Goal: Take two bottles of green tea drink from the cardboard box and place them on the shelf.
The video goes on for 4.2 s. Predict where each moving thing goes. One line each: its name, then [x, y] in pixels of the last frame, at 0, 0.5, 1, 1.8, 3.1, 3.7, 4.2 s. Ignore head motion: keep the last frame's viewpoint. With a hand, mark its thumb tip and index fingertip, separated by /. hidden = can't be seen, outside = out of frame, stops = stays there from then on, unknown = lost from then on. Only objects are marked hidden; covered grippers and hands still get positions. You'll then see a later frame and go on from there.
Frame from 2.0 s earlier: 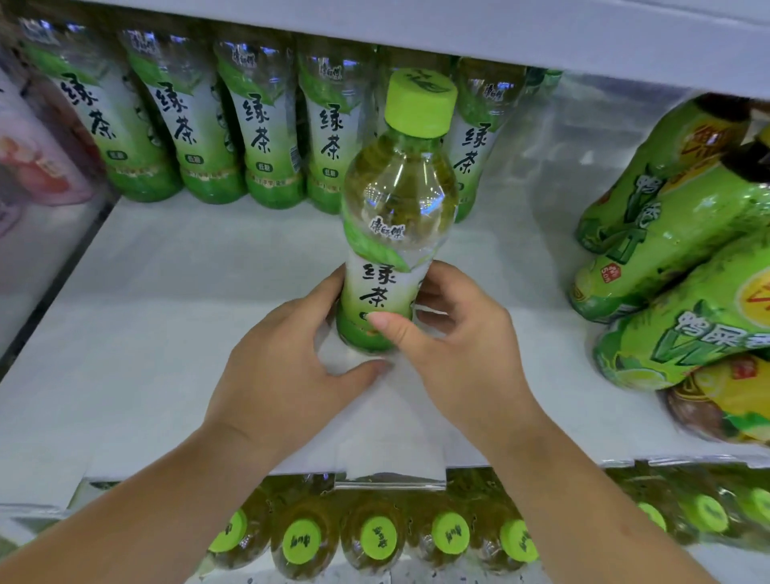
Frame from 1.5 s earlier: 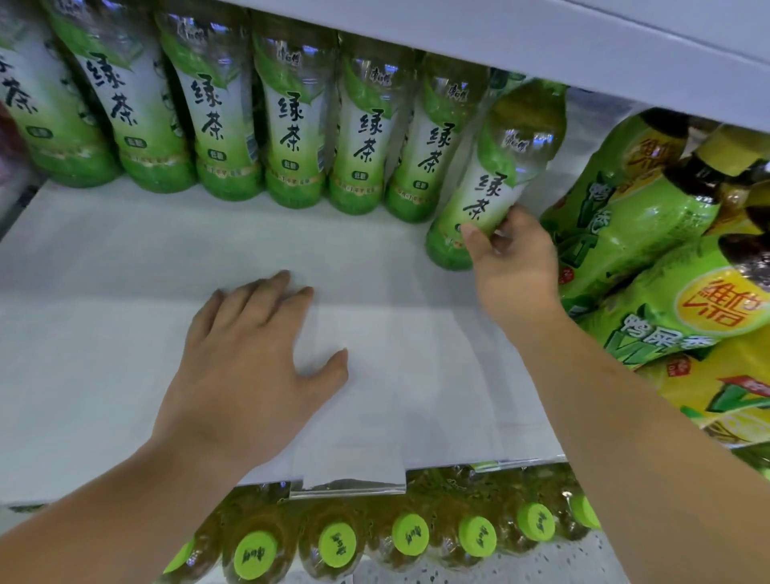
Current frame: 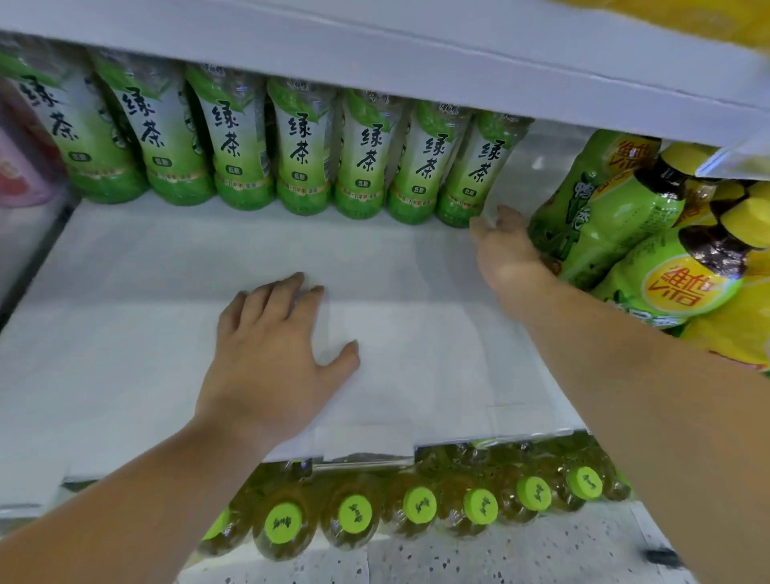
left hand: [349, 343]/[317, 291] [289, 394]/[274, 364] unknown
right hand: [472, 219]/[491, 210] [480, 407]/[463, 407] unknown

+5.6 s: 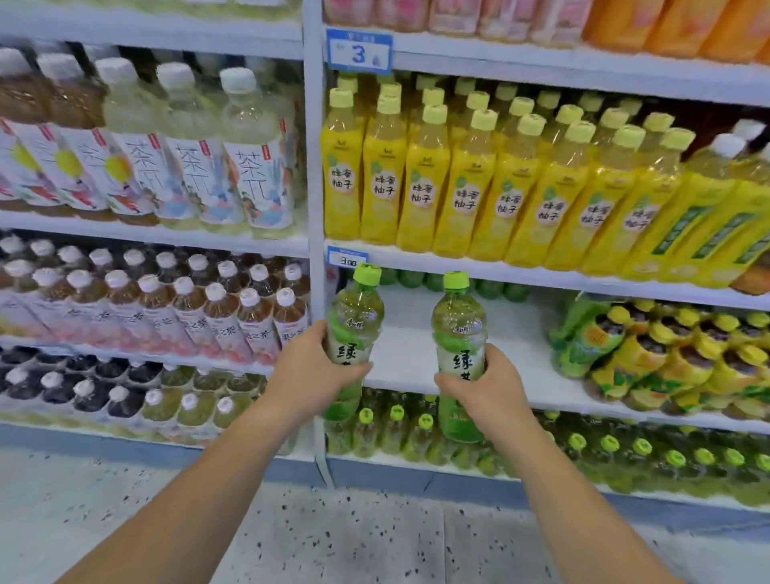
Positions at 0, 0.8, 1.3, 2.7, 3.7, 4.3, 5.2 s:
green tea bottle: [351, 343] [364, 321] [366, 303] [358, 261] [357, 267] [356, 282] [356, 282]
green tea bottle: [460, 358] [419, 331] [412, 311] [385, 273] [386, 270] [384, 284] [384, 284]
left hand: [371, 364]/[349, 340] [380, 328]/[367, 316] [378, 332]/[368, 323] [366, 292]/[356, 287] [364, 304]/[356, 298] [369, 334]/[363, 321] [408, 420]/[397, 412]
right hand: [434, 376]/[454, 358] [404, 337]/[417, 325] [395, 334]/[406, 319] [377, 307]/[386, 287] [383, 300]/[392, 287] [404, 328]/[413, 315] [477, 452]/[480, 444]

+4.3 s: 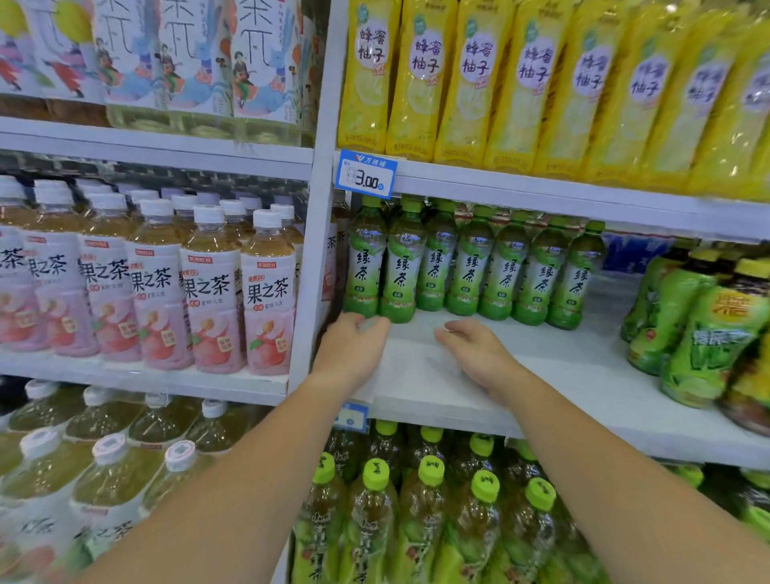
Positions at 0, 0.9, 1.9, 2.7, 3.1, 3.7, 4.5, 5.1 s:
left hand: [388, 317]/[374, 318] [516, 352]/[470, 382] unknown
right hand: [438, 327]/[445, 322] [695, 438]/[662, 463] unknown

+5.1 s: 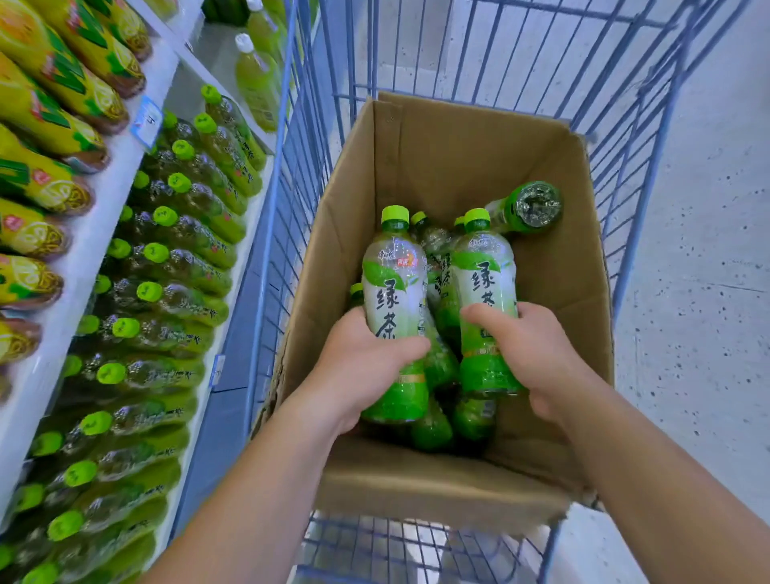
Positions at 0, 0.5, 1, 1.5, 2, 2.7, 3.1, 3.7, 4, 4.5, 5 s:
green tea bottle: [395, 315] [380, 369] outside hidden hidden outside outside outside outside outside outside
green tea bottle: [485, 303] [584, 396] outside hidden hidden outside outside outside outside outside outside
left hand: [427, 348]/[420, 335] [441, 453]/[401, 408] outside unknown
right hand: [463, 313]/[467, 319] [547, 418]/[553, 405] outside unknown

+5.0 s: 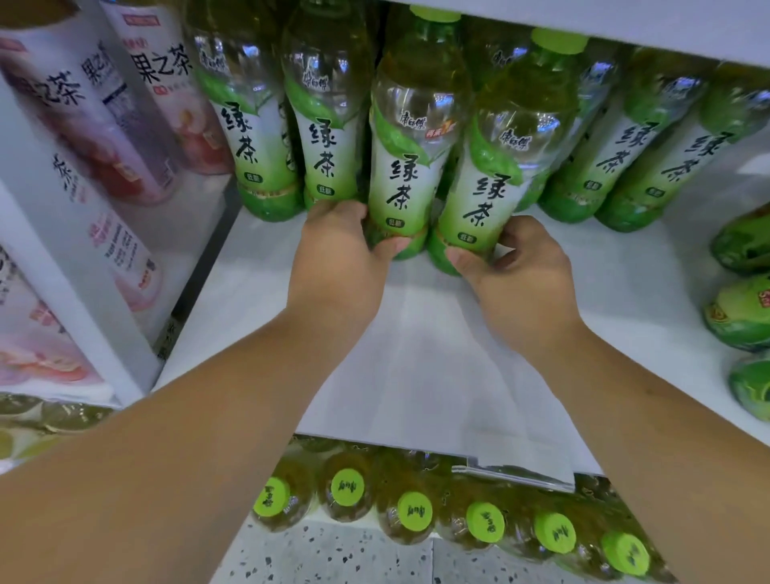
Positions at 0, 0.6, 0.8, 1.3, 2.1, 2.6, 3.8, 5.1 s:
green tea bottle: [411, 138] [411, 132] [412, 131] [413, 130] [407, 174] stops
green tea bottle: [502, 157] [496, 143] [499, 143] [496, 144] [478, 184] stops
left hand: [399, 236]/[375, 224] [404, 218]/[372, 220] [406, 213]/[369, 214] [408, 212]/[375, 222] [421, 247]/[394, 238] [366, 409]/[350, 346] unknown
right hand: [450, 249]/[481, 231] [456, 227]/[469, 205] [459, 223]/[475, 196] [463, 214]/[475, 195] [472, 254]/[475, 250] [536, 457]/[528, 410] unknown

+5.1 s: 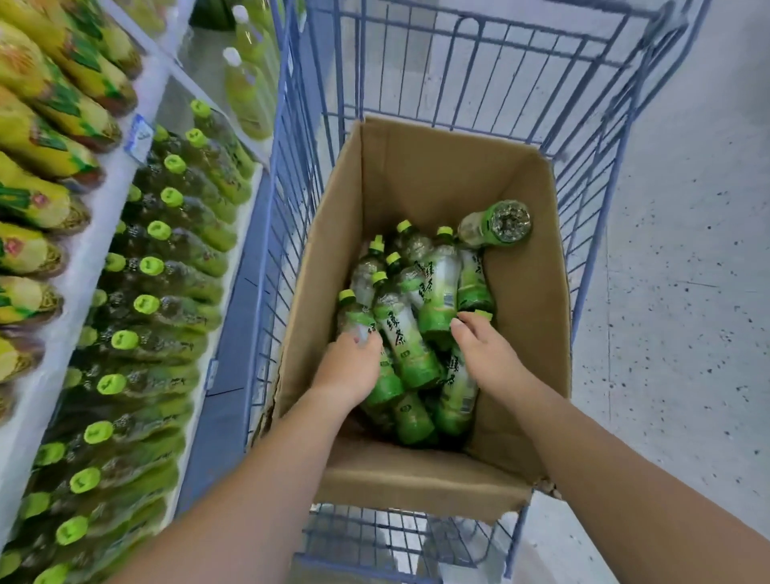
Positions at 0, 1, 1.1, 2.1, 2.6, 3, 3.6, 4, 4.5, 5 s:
green tea bottle: [367, 347] [371, 353] [370, 346] [344, 369] [227, 489] outside hidden outside outside outside
green tea bottle: [439, 287] [435, 290] [428, 301] [469, 351] [479, 432] outside outside outside outside outside
left hand: [373, 329]/[361, 350] [395, 342]/[376, 348] [395, 338]/[384, 345] [377, 373]/[369, 355] [279, 506]/[240, 475] outside unknown
right hand: [454, 315]/[458, 307] [410, 298]/[446, 302] [408, 308]/[442, 305] [448, 368]/[465, 354] [446, 486]/[478, 445] outside outside outside outside outside

